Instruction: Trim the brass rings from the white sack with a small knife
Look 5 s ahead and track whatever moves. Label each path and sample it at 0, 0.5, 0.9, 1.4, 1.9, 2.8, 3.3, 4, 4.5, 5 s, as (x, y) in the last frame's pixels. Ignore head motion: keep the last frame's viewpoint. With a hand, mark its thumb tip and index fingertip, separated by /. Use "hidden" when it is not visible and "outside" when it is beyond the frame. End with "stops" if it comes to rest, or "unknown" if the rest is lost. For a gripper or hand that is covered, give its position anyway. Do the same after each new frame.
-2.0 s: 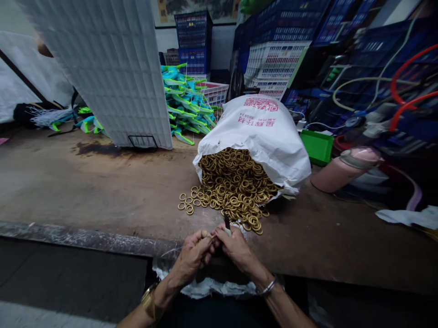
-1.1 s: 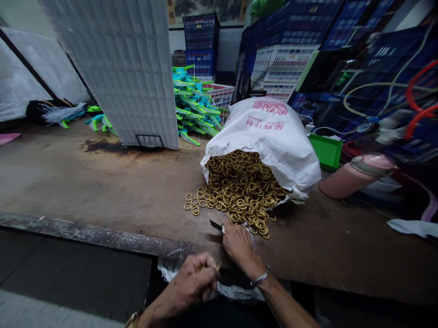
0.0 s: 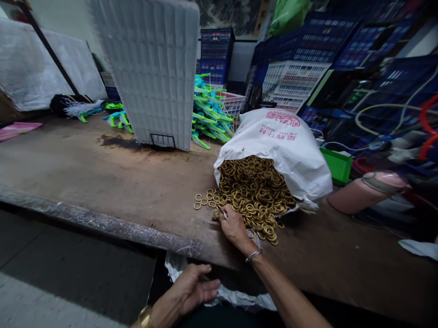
small knife: (223, 213) (230, 231) (237, 224) (237, 221) (228, 234) (225, 233) (227, 225) (230, 233) (232, 224) (234, 223)
brass ring: (216, 215) (223, 233) (228, 229) (228, 227) (227, 226) (221, 224) (225, 228) hidden hidden hidden
left hand: (211, 266)/(208, 267) (219, 233)/(216, 231) (226, 230)/(227, 237) (226, 229)/(223, 234) (223, 225)/(218, 227) (217, 230)/(217, 233) (219, 234)/(216, 236) (213, 226)/(211, 230) (220, 233)/(217, 236) (217, 230)/(215, 235)
right hand: (223, 215)/(220, 214) (229, 232)/(226, 232) (230, 225)/(229, 235) (228, 224)/(228, 231) (231, 237)/(225, 236) (233, 241)/(226, 237) (232, 230)/(227, 232) (222, 229)/(221, 238) (221, 226)/(222, 239) (226, 225)/(224, 235)

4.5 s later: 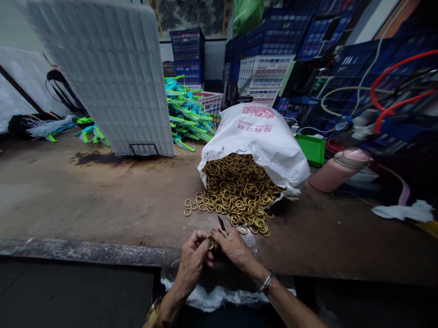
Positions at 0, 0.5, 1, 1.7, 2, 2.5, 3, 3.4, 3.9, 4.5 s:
small knife: (222, 226) (225, 224) (214, 239) (184, 213) (192, 218) (224, 220) (228, 229) (230, 232) (228, 228) (225, 233)
brass ring: (210, 243) (213, 240) (208, 241) (178, 245) (180, 250) hidden hidden hidden hidden hidden
brass ring: (188, 211) (188, 211) (188, 211) (198, 221) (204, 226) (215, 235) (219, 243) (218, 239) (217, 241) (210, 236)
left hand: (211, 239)/(209, 241) (208, 236)/(208, 241) (208, 235)/(206, 242) (177, 239)/(180, 239) (184, 235)/(184, 238) (208, 240)/(209, 231) (217, 248)/(218, 240) (217, 244)/(219, 245) (217, 238)/(217, 249) (209, 238)/(207, 242)
right hand: (212, 230)/(215, 243) (217, 228)/(217, 239) (226, 244)/(215, 240) (190, 216)/(187, 204) (196, 223)/(196, 214) (213, 228)/(218, 233) (217, 240)/(221, 245) (220, 232)/(225, 241) (217, 233)/(221, 248) (223, 234)/(220, 239)

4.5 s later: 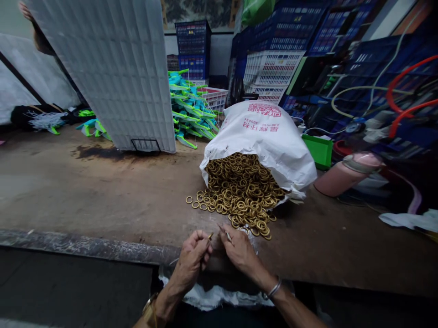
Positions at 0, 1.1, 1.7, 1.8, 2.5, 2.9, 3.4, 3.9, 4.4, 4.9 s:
small knife: (225, 233) (183, 202) (198, 215) (208, 221) (229, 232) (226, 230) (224, 237) (214, 243) (196, 221) (203, 225)
brass ring: (210, 237) (172, 254) (184, 250) hidden hidden hidden hidden hidden hidden hidden
brass ring: hidden hidden (196, 221) (201, 225) (214, 238) (214, 240) (211, 241) (206, 247) (184, 260) (184, 253)
left hand: (209, 239)/(207, 242) (184, 239)/(187, 235) (191, 231)/(192, 239) (196, 230)/(196, 236) (216, 239)/(214, 247) (217, 242)/(215, 253) (209, 239)/(208, 249) (206, 241)/(203, 252) (187, 239)/(190, 245) (189, 236)/(189, 239)
right hand: (223, 235)/(220, 240) (190, 203)/(189, 200) (200, 219)/(198, 217) (204, 222)/(204, 223) (216, 236)/(220, 241) (215, 235)/(217, 242) (218, 238)/(218, 247) (223, 251)/(213, 245) (203, 226)/(199, 218) (208, 229)/(206, 226)

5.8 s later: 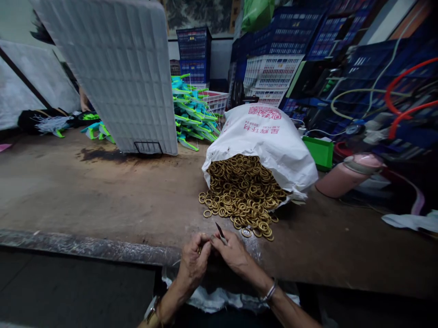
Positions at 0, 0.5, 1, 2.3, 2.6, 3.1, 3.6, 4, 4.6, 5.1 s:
small knife: (221, 233) (226, 228) (215, 243) (212, 221) (217, 238) (220, 228) (217, 230) (216, 237) (210, 221) (197, 203)
brass ring: (209, 240) (212, 241) (207, 243) (192, 251) hidden hidden hidden hidden hidden hidden
brass ring: (207, 213) (207, 213) (207, 213) (208, 227) (206, 238) (207, 237) (208, 238) (208, 238) (207, 239) (188, 258)
left hand: (212, 242)/(214, 246) (210, 238)/(209, 247) (209, 239)/(206, 248) (196, 231)/(194, 237) (205, 232)/(203, 243) (209, 237)/(210, 249) (208, 237)/(206, 248) (205, 235)/(203, 245) (204, 239)/(204, 249) (195, 239)/(196, 237)
right hand: (211, 237)/(215, 245) (216, 231)/(218, 244) (225, 254)/(212, 246) (212, 225)/(212, 226) (209, 235)/(213, 241) (209, 230)/(211, 241) (209, 234)/(211, 241) (216, 240)/(211, 241) (220, 225)/(214, 221) (203, 203)/(202, 200)

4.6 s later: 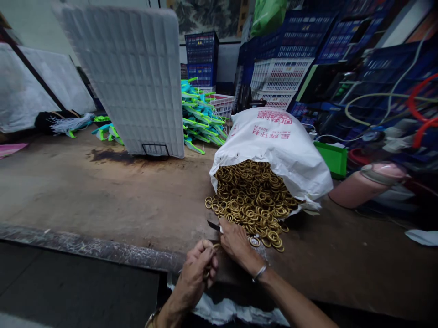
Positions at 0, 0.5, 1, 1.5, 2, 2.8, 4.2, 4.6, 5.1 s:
small knife: (216, 227) (203, 208) (219, 220) (242, 234) (239, 235) (234, 234) (210, 214) (213, 219) (234, 240)
brass ring: (214, 247) (194, 266) (202, 263) hidden hidden hidden hidden hidden hidden
brass ring: hidden hidden (220, 223) (226, 239) (225, 243) (222, 245) (204, 266) (199, 258) hidden
left hand: (212, 247)/(211, 257) (202, 247)/(202, 244) (208, 242)/(205, 251) (227, 238)/(226, 252) (228, 244)/(225, 254) (223, 244)/(222, 254) (209, 243)/(210, 248) (205, 239)/(202, 243) (224, 241)/(222, 247)
right hand: (227, 231)/(221, 228) (209, 207)/(209, 205) (222, 223)/(218, 219) (228, 238)/(228, 242) (228, 237)/(230, 244) (223, 237)/(224, 248) (216, 219)/(214, 213) (221, 224)/(214, 220) (226, 238)/(227, 244)

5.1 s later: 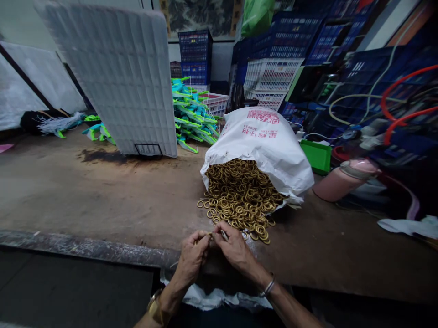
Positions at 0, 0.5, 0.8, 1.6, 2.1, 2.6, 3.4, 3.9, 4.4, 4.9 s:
small knife: (223, 234) (228, 235) (234, 251) (270, 246) (245, 228) (245, 223) (241, 228) (250, 230) (256, 239) (259, 240)
brass ring: (210, 235) (218, 245) (220, 251) (200, 305) hidden hidden hidden hidden hidden hidden
brass ring: hidden hidden hidden hidden hidden (237, 220) (238, 230) (234, 235) (240, 246) (243, 249)
left hand: (213, 236)/(211, 242) (220, 245)/(215, 252) (218, 255)/(213, 260) (214, 283)/(213, 291) unknown
right hand: (215, 233)/(216, 239) (220, 236)/(223, 245) (227, 248)/(225, 255) (266, 246)/(262, 240) (248, 230)/(247, 222) (237, 219)/(238, 228) (235, 235)/(232, 239) (236, 233)/(235, 232) (242, 239)/(243, 249) (246, 240)/(249, 259)

